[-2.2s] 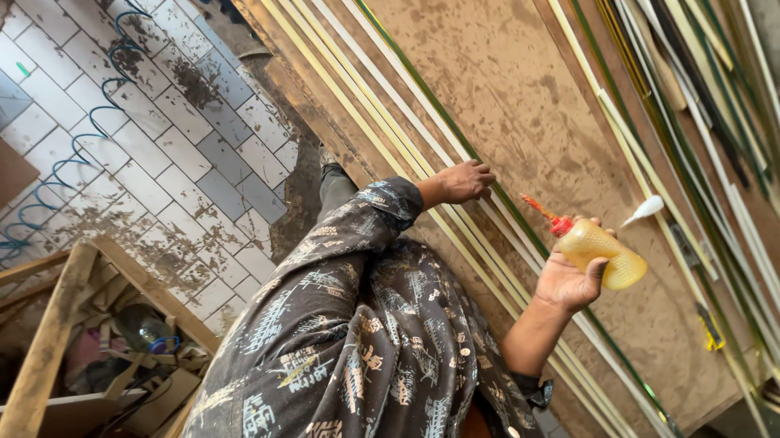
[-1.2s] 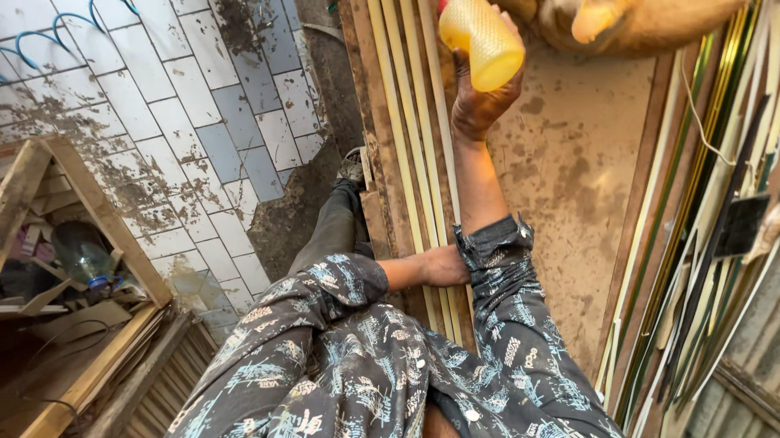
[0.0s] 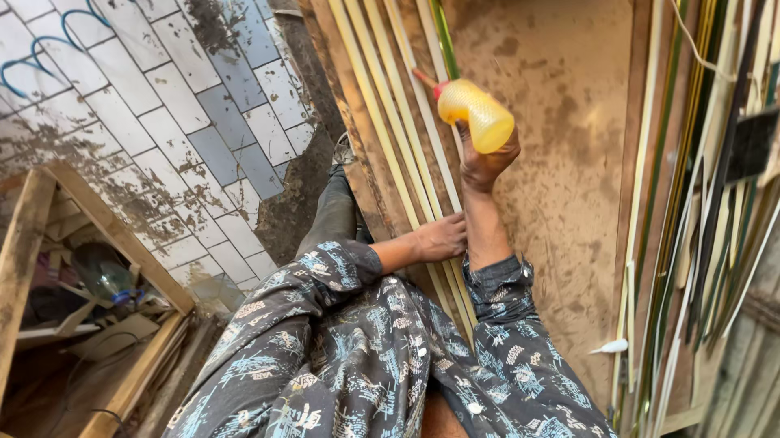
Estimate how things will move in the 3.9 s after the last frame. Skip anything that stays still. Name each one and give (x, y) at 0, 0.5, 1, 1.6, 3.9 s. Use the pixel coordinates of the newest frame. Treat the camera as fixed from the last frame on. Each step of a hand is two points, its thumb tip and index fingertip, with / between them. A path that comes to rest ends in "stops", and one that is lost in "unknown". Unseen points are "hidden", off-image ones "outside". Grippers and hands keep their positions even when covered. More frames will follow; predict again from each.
yellow glue bottle with red nozzle: (475, 114) (504, 279) (507, 372) (507, 428) outside
long cream and white trim strip: (456, 204) (469, 257) (489, 326) (471, 319) (452, 320)
left hand: (464, 252)/(484, 244) (433, 296)/(453, 292) (477, 319)/(491, 314) (455, 278)/(468, 280) (468, 313)/(478, 304)
right hand: (460, 116)/(487, 104) (487, 270)/(504, 265) (493, 357)/(506, 359) (500, 408)/(505, 416) outside

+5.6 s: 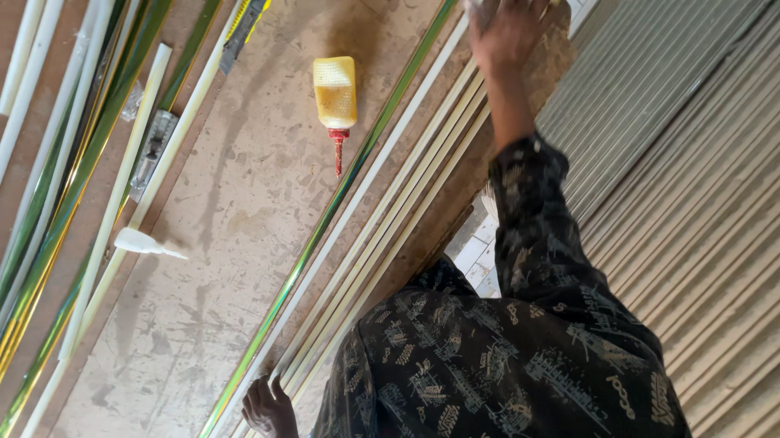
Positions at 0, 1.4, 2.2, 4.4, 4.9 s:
long cream and white trim strip: (344, 258) (308, 300) (298, 317) outside outside
left hand: (275, 371)/(263, 371) (281, 351)/(274, 343) (268, 361)/(260, 355) outside outside
right hand: (470, 5)/outside (395, 247)/(349, 244) (375, 271)/(332, 267) outside outside

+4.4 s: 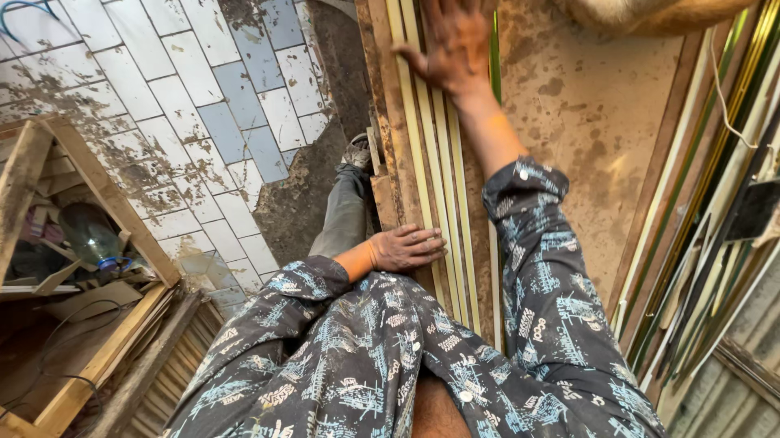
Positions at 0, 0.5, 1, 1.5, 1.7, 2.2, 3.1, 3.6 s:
long cream and white trim strip: (463, 213) (467, 261) (466, 324) (477, 393) (471, 379) (455, 347) (421, 203) (421, 203)
long cream and white trim strip: (494, 249) (494, 249) (494, 249) (494, 249) (494, 249) (494, 249) (513, 396) (492, 355)
left hand: (426, 260)/(448, 253) (423, 267)/(439, 260) (459, 321)/(475, 319) (469, 362)/(485, 365) (460, 331)/(472, 341) (444, 270)/(453, 273) (469, 295)/(488, 297) (464, 294)/(478, 294)
right hand: (379, 42)/outside (425, 226)/(449, 190) (444, 360)/(467, 342) (484, 416)/(501, 430) (481, 404)/(494, 417) (448, 378)/(464, 370) (482, 372)/(503, 382) (551, 435)/outside

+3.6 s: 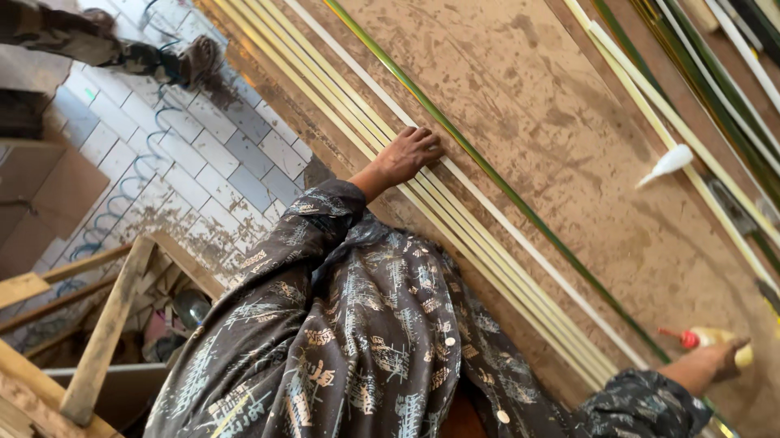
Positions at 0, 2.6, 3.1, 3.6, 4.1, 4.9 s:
yellow glue bottle with red nozzle: (717, 343) outside outside (432, 123) (541, 283) (599, 380)
long cream and white trim strip: (469, 185) (329, 19) (351, 44) (400, 112) (496, 231) (462, 204)
left hand: (429, 158)/(445, 151) (373, 93)/(379, 66) (362, 90)/(364, 68) (379, 145)/(379, 127) (477, 228)/(490, 217) (366, 96)/(375, 89)
right hand: (750, 328)/(739, 355) outside outside (443, 152)/(456, 144) (516, 280)/(533, 286) (577, 363)/(584, 378)

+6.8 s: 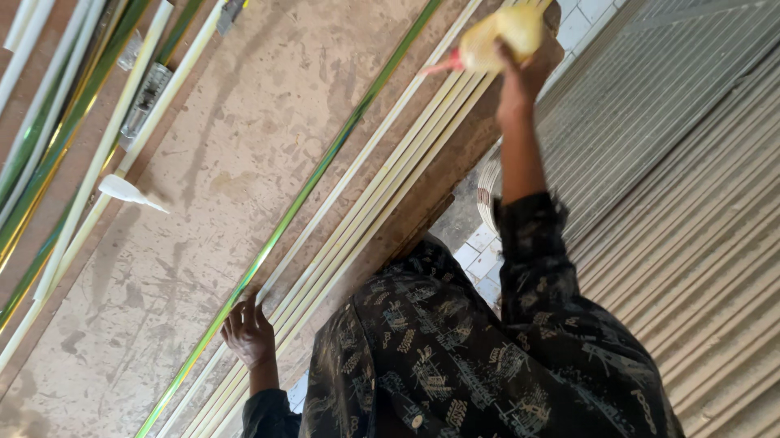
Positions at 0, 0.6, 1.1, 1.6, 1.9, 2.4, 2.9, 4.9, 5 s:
yellow glue bottle with red nozzle: (500, 38) (329, 61) (317, 57) stops
long cream and white trim strip: (331, 198) (326, 204) (327, 216) (339, 206) (338, 200) (306, 235) (258, 279) hidden hidden
left hand: (257, 302)/(252, 292) (256, 305)/(251, 293) (254, 312)/(248, 301) (288, 267)/(286, 257) (314, 234)/(311, 217) (263, 302)/(258, 295) (230, 331)/(217, 328) (192, 432)/(175, 436) (191, 431)/(173, 437)
right hand: (497, 42)/(531, 23) (347, 46)/(381, 7) unknown

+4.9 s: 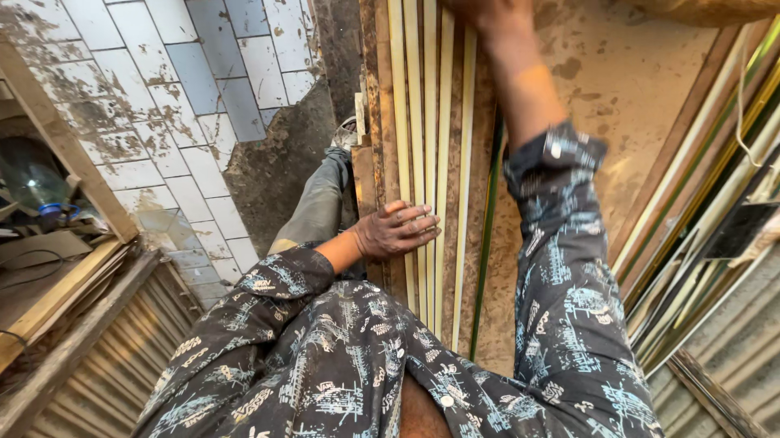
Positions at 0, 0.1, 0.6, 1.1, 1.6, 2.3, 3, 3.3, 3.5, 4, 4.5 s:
long cream and white trim strip: hidden hidden (457, 265) (450, 339) (444, 318) (437, 311) (425, 328) stops
shiny green-gold strip with white back: (491, 207) (491, 207) (491, 207) (491, 207) (491, 207) (491, 207) (454, 270) (445, 266) (441, 272) (440, 285) (446, 318)
shiny green-gold strip with white back: hidden hidden hidden hidden hidden hidden hidden hidden hidden (444, 352) (421, 322)
left hand: (420, 237)/(438, 231) (422, 234)/(440, 228) (413, 274)/(432, 274) (452, 332)/(462, 330) (450, 260)/(464, 261) (438, 246)/(427, 202) (483, 285)/(494, 285) (489, 295)/(489, 294) (484, 285)/(482, 285) (453, 267)/(454, 267) (438, 259)/(443, 258)

